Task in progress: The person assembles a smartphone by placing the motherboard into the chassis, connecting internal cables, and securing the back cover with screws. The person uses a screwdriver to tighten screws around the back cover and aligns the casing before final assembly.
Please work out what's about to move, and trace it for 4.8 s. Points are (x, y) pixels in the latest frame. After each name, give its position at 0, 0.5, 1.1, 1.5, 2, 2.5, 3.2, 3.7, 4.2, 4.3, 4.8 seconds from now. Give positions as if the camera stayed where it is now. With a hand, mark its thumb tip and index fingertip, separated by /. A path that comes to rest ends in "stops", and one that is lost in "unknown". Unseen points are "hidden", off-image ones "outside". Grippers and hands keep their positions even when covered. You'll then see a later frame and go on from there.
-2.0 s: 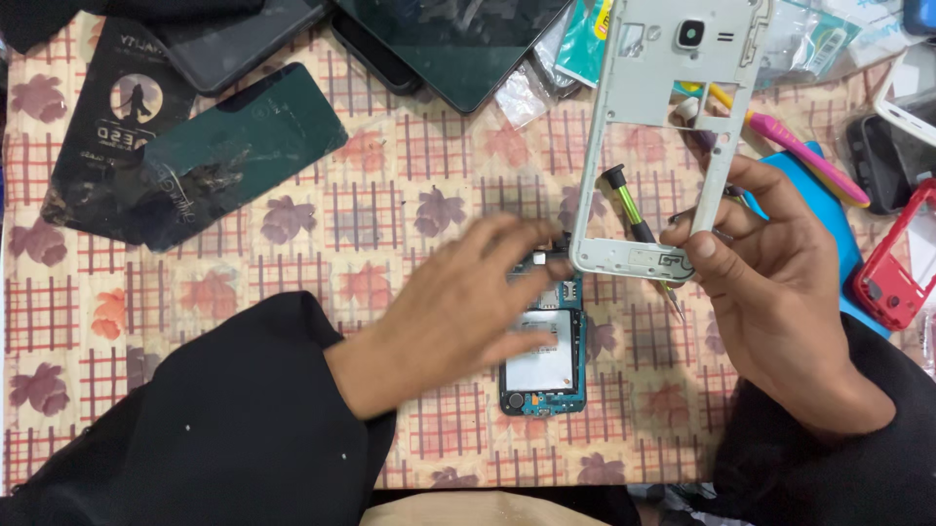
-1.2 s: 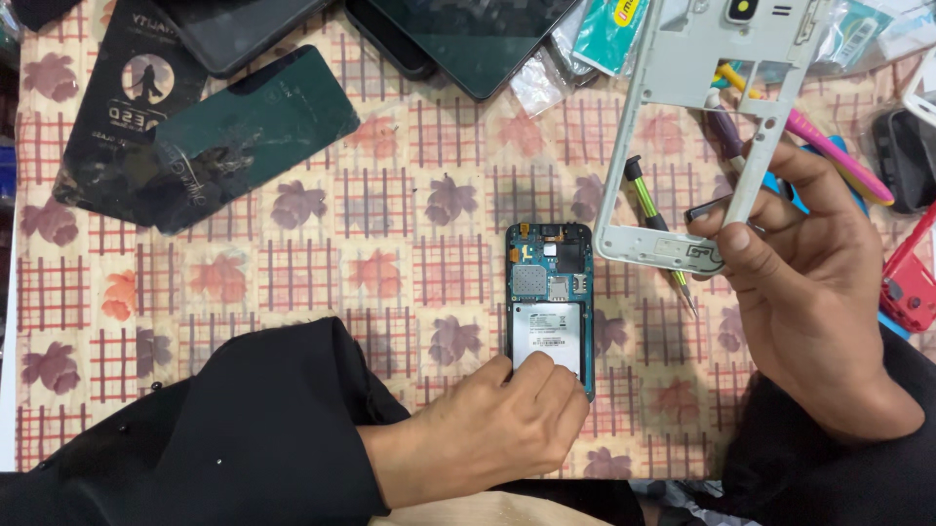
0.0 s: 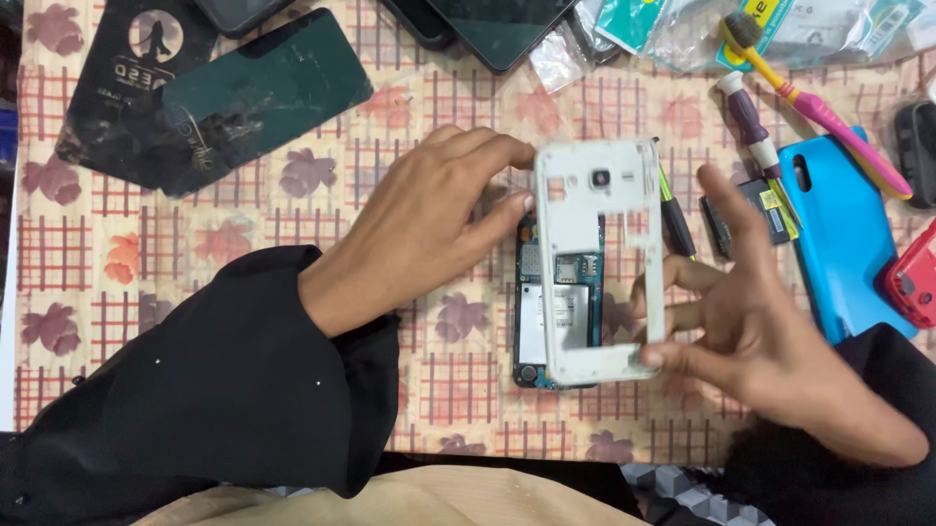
white phone midframe: (600, 260) (811, 150) (721, 192) (639, 250) (587, 287) (746, 184) (733, 148) (744, 139) stops
left hand: (530, 199)/(526, 162) (553, 377)/(573, 222) (554, 381)/(563, 238) (539, 276)/(542, 143) (528, 218)/(543, 181) (532, 248)/(537, 182) (522, 241)/(533, 204) (521, 269)/(543, 196) (538, 293)/(570, 182) stops
right hand: (653, 344)/(715, 170) (752, 282)/outside (677, 313)/(822, 174) (657, 356)/(733, 193) (633, 372)/(659, 231) (753, 253)/(825, 162) (750, 191)/(790, 142) (611, 331)/(611, 256) (596, 290)/(625, 174) (595, 289)/(642, 166) (600, 295)/(642, 181)

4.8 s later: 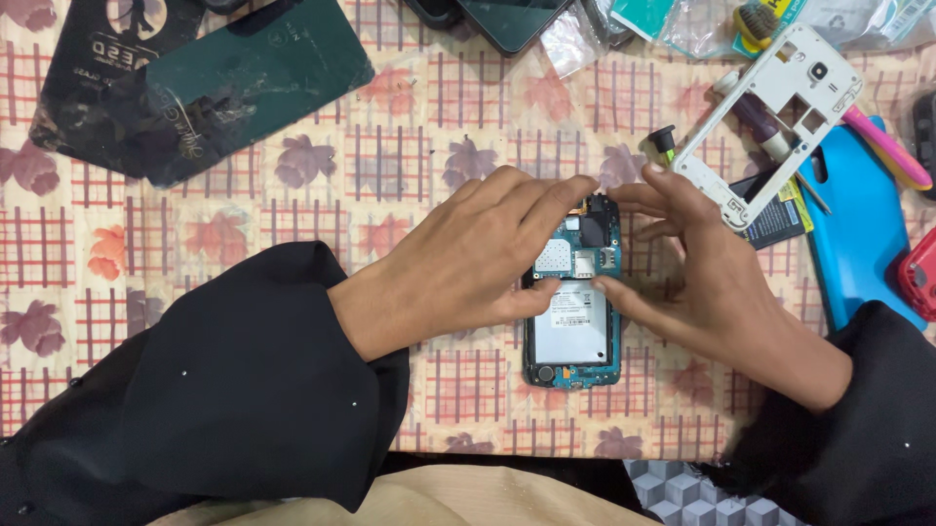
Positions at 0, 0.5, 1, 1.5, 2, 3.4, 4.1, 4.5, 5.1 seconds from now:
blue phone motherboard: (572, 247) (596, 228) (565, 143) (525, 149) (504, 148) stops
blue L-shaped circuit board: (589, 374) (579, 374) (586, 382) (578, 384) (572, 389) (582, 382) (599, 359) (608, 351) (631, 371)
left hand: (548, 289)/(584, 175) (569, 260)/(571, 205) (548, 177)/(522, 132) (504, 193)/(506, 125) (561, 343)/(573, 274) (516, 296)/(542, 280) (534, 390)/(523, 378) (559, 400)/(530, 393) (608, 427)/(566, 397)
right hand: (605, 286)/(655, 171) (594, 410)/(585, 354) (598, 401)/(592, 367) (593, 396)/(585, 362) (593, 404)/(591, 381) (616, 397)/(614, 383) (619, 395)/(612, 368) (621, 402)/(619, 370) (620, 394)/(623, 393)

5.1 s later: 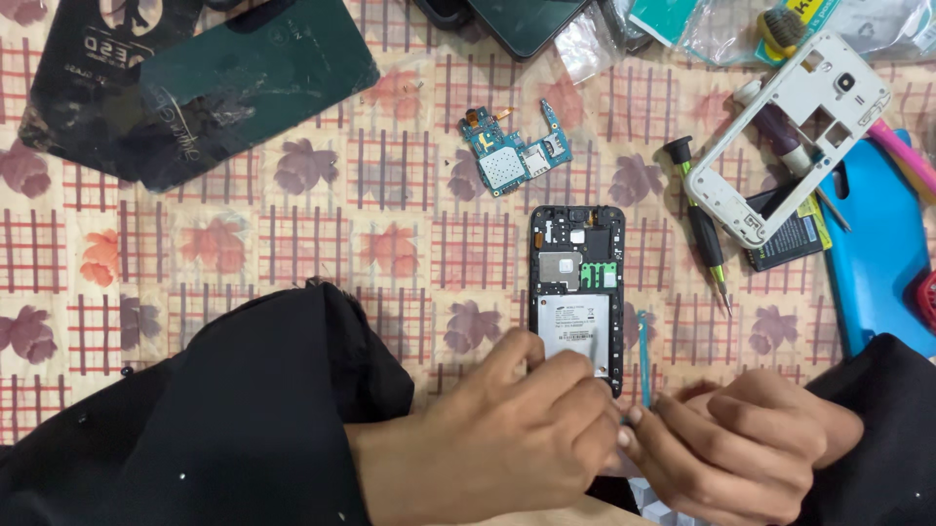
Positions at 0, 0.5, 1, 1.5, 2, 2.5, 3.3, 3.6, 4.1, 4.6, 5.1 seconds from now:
blue L-shaped circuit board: (642, 394) (533, 145) (516, 137) (511, 147) stops
pink and yellow toothbrush: (867, 118) (867, 118) (867, 118) (867, 118) (875, 136) (935, 135) (716, 274) (766, 240) (821, 213) (804, 229) (725, 269)
left hand: (614, 447)/(572, 415) (513, 178)/(499, 137) (509, 167)/(497, 123) (663, 406)/(761, 433) (502, 449)/outside (724, 418)/outside (536, 453)/(578, 379) (545, 447)/(566, 373) (506, 263)/(608, 209) (536, 219)/(554, 159) (539, 235)/(565, 148)
right hand: (628, 413)/(631, 413) (692, 301)/(699, 288) (697, 252)/(741, 227) (869, 154)/(883, 151) (907, 146)/(914, 143) outside (745, 283)/(741, 259) (771, 250)/(775, 225) (820, 222)/(843, 197) (803, 243)/(822, 221) (749, 273)/(762, 256)

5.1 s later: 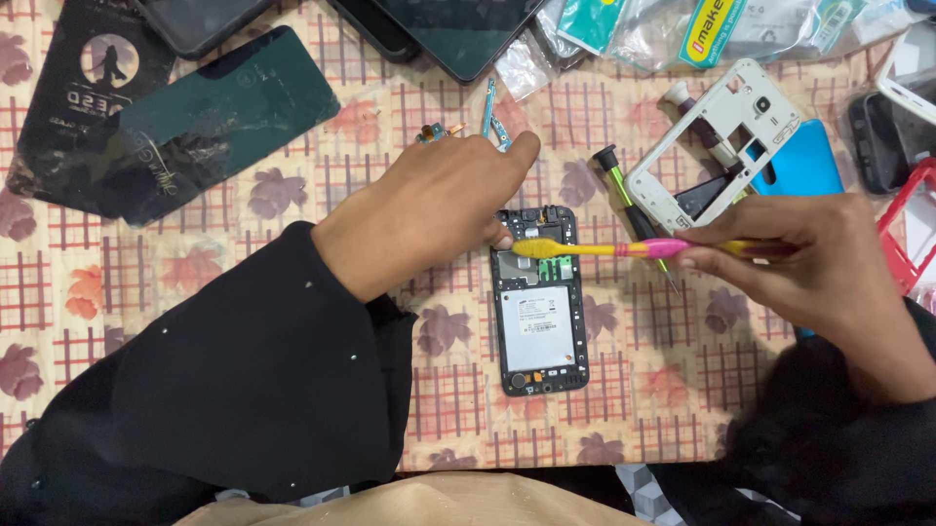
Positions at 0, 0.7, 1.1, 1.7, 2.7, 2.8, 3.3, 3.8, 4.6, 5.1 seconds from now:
blue L-shaped circuit board: (487, 117) (487, 117) (487, 117) (487, 117) (487, 117) (487, 117) (494, 159) (608, 299) (614, 363) (581, 382)
pink and yellow toothbrush: (663, 248) (697, 330) (713, 315) (661, 354) (819, 120) (821, 124) (819, 118) (792, 108) stops
left hand: (501, 237)/(513, 159) (503, 216)/(561, 190) (500, 214)/(556, 195) (515, 206)/(557, 197) unknown
right hand: (690, 256)/(700, 240) (733, 318)/(729, 301) (743, 316)/(737, 303) (689, 359)/(683, 349) (819, 147)/(844, 130) (821, 147)/(847, 127) (837, 164)/(845, 141) (669, 297)/(684, 270) (637, 340)/(625, 318) (641, 348)/(607, 334)

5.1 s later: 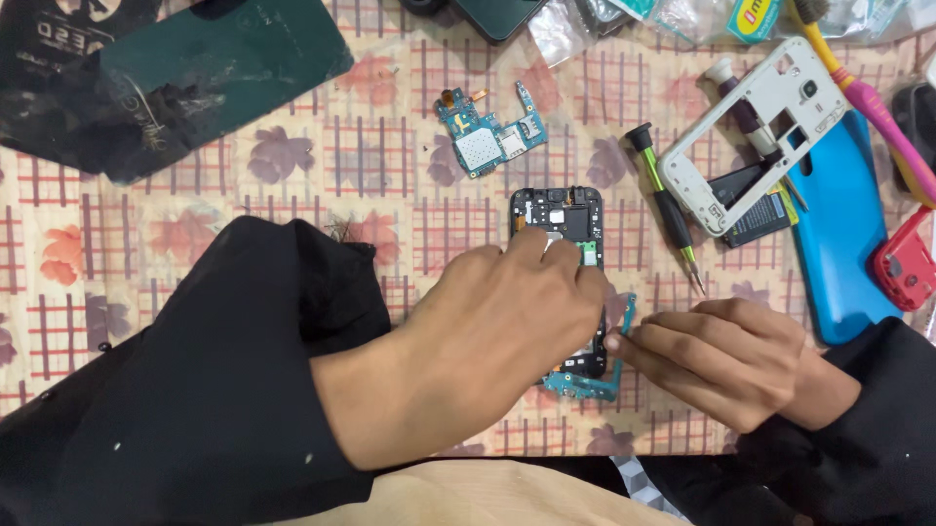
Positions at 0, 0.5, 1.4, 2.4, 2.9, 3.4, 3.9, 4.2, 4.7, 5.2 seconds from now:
blue L-shaped circuit board: (597, 386) (580, 379) (569, 369) (568, 368) (569, 372) (565, 367) (567, 365) (564, 365) stops
left hand: (543, 327)/(557, 299) (530, 328)/(550, 270) (538, 346)/(562, 255) (539, 350)/(566, 254) (524, 345)/(556, 255) (531, 350)/(558, 251) (520, 352)/(559, 250) (531, 363)/(560, 251) (525, 352)/(557, 247) (534, 348)/(562, 262)
right hand: (659, 349)/(625, 333) (618, 364)/(600, 345) (620, 385)/(594, 365) (616, 380)/(586, 360) (619, 385)/(589, 366) (615, 384)/(586, 361) stops

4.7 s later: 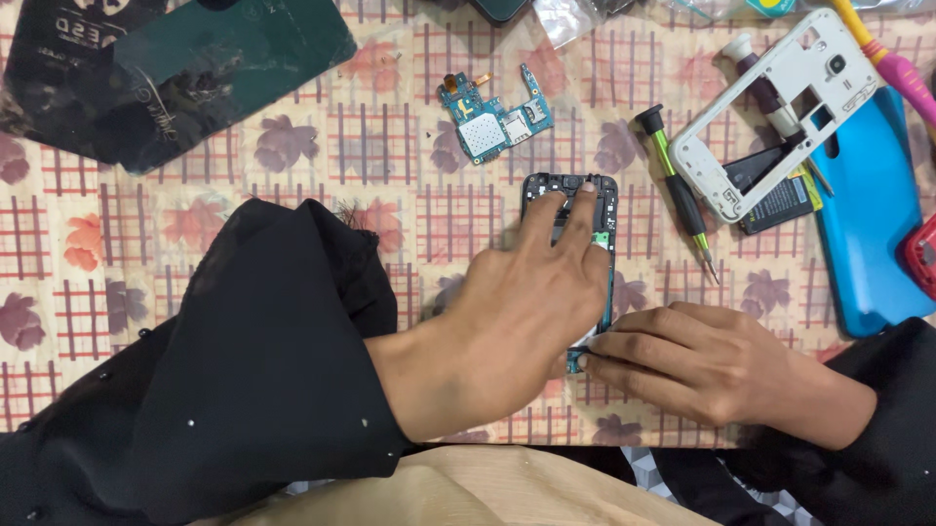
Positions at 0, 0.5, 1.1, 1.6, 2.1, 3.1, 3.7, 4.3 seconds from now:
blue phone motherboard: (496, 118) (496, 118) (496, 118) (496, 118) (496, 118) (521, 127) (568, 171) (652, 305)
blue L-shaped circuit board: (576, 359) (569, 362) (567, 362) (571, 362) (570, 364) (569, 368) (585, 389) (585, 389)
left hand: (536, 349)/(570, 243) (545, 345)/(574, 258) (545, 352)/(573, 253) (548, 356)/(571, 257) (545, 356)/(577, 252) (527, 182)/(531, 105) (524, 210)/(546, 107) (612, 362)/(648, 237)
right hand: (633, 382)/(598, 357) (627, 378)/(597, 355) (630, 378)/(595, 355) (625, 378)/(609, 358) (629, 380)/(601, 357) (630, 390)/(600, 366) (647, 344)/(651, 328) (722, 288)/(705, 276)

